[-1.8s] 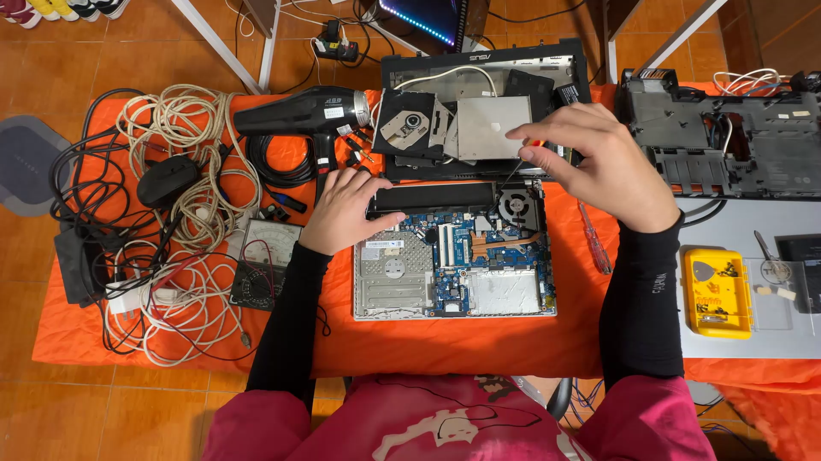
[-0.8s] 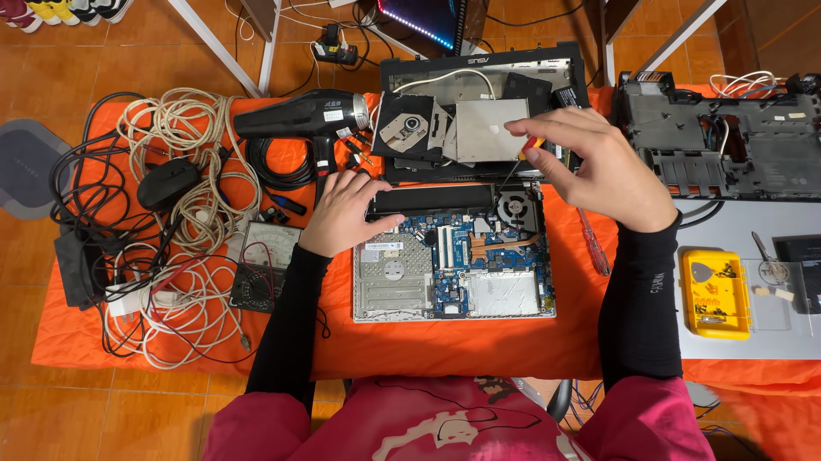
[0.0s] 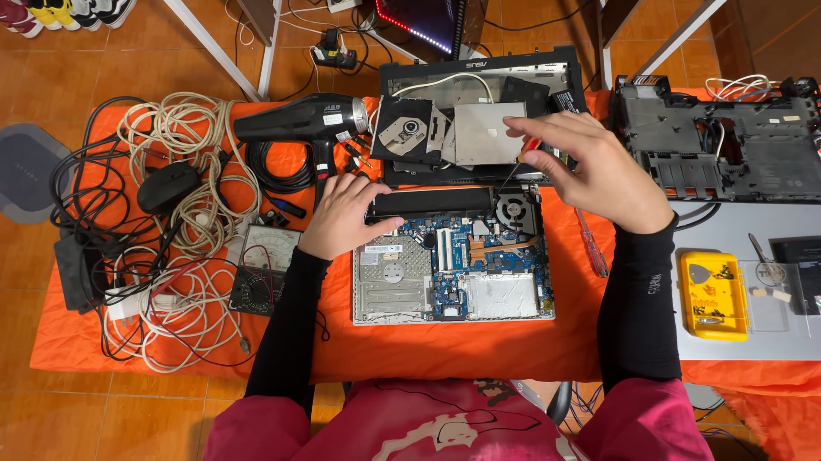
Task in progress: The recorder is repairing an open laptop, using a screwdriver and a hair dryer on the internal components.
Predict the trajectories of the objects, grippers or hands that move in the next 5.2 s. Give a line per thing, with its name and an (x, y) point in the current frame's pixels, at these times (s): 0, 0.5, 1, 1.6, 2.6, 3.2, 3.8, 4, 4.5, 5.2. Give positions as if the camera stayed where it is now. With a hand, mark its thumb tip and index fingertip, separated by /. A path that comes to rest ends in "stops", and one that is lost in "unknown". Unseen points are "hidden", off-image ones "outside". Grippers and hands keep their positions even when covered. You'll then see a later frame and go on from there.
screwdriver with yellow and red handle: (517, 164) (516, 164) (517, 164) (522, 163) (515, 156) (511, 169) (520, 173) (518, 177) stops
left hand: (402, 227)/(385, 193) (401, 226)/(384, 192) (402, 227)/(385, 193) (404, 226)/(385, 194) (500, 250)/(493, 214) (498, 251)/(493, 215) (500, 259)/(496, 225) stops
right hand: (523, 160)/(509, 123) (527, 159)/(505, 114) (523, 160)/(506, 125) (522, 160)/(512, 131) (528, 158)/(513, 132) (512, 172)/(510, 146) (530, 167)/(517, 136) (526, 173)/(519, 142) (522, 177)/(512, 147) (517, 179)/(501, 146)

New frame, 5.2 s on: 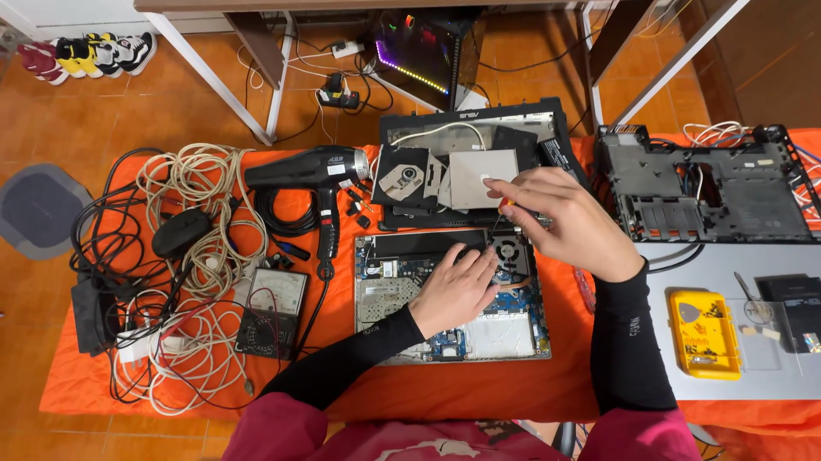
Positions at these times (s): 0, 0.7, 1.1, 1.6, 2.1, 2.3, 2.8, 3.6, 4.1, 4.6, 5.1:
right hand: (505, 215)/(488, 185) (506, 216)/(488, 188) (501, 215)/(486, 186) (512, 207)/(499, 180) (500, 217)/(490, 192) (497, 218)/(489, 193) (504, 219)/(494, 202) (503, 217)/(490, 190) (500, 211)/(500, 193) (501, 213)/(490, 191) (499, 222)/(486, 198)

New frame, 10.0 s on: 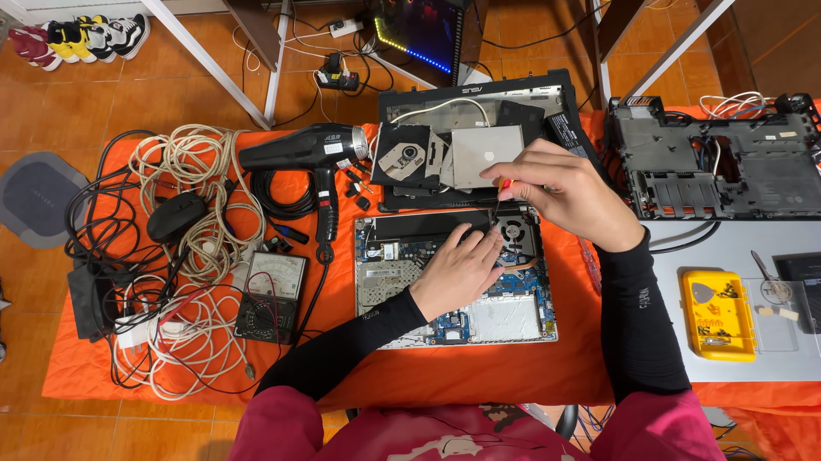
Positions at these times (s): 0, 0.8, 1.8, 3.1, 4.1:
screwdriver with yellow and red handle: (500, 196) (497, 188) (573, 195) (536, 215) (574, 210)
left hand: (502, 270)/(496, 236) (502, 271)/(497, 239) (374, 188)/(376, 190) (379, 203)/(371, 223) (377, 214)/(373, 223)
right hand: (505, 195)/(488, 171) (494, 190)/(482, 155) (611, 182)/(614, 178) (559, 196)/(553, 190) (610, 189)/(602, 174)

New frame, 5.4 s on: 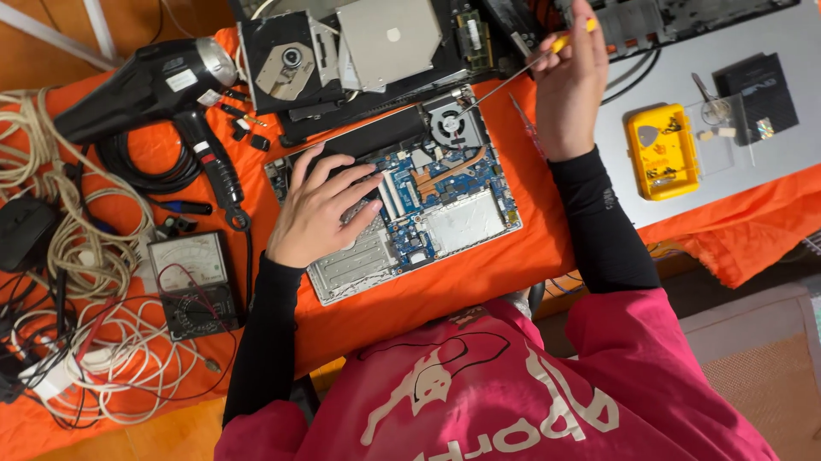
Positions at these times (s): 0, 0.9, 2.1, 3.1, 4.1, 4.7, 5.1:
screwdriver with yellow and red handle: (529, 67) (494, 146) (489, 147) (486, 145) (486, 145) (489, 145) (508, 148)
left hand: (377, 205)/(378, 180) (380, 212)/(378, 183) (427, 169)/(421, 142) (429, 164)/(421, 151) (420, 159)/(424, 156) (370, 153)/(358, 129) (308, 159)/(303, 138)
right hand: (583, 26)/outside (445, 143)/(464, 100) (444, 138)/(457, 101) (441, 136)/(454, 99) (441, 137)/(455, 99) (446, 131)/(457, 98) (481, 105)/(468, 89)

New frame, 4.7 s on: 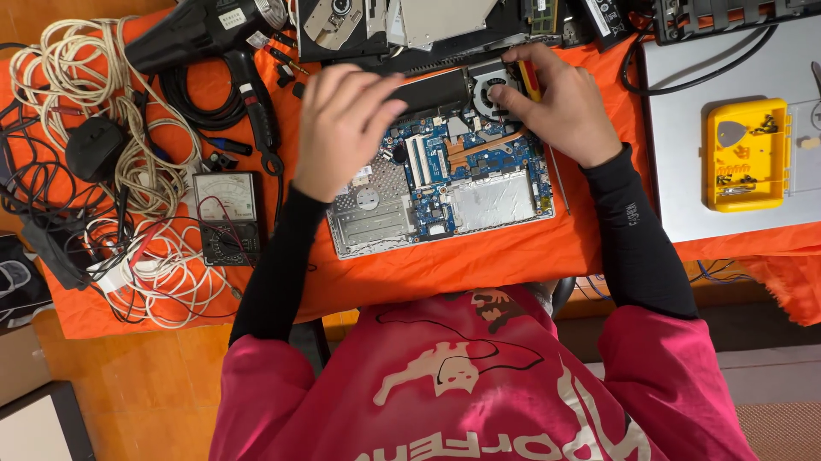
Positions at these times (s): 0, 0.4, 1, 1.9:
screwdriver with yellow and red handle: (539, 115) (560, 121) (577, 123) (581, 119)
left hand: (405, 110)/(396, 82) (343, 109)/(340, 86) (397, 166)/(388, 137) (397, 150)/(385, 125)
right hand: (493, 94)/(512, 57) (538, 68)/(527, 48) (561, 76)/(570, 56) (555, 61)/(564, 28)

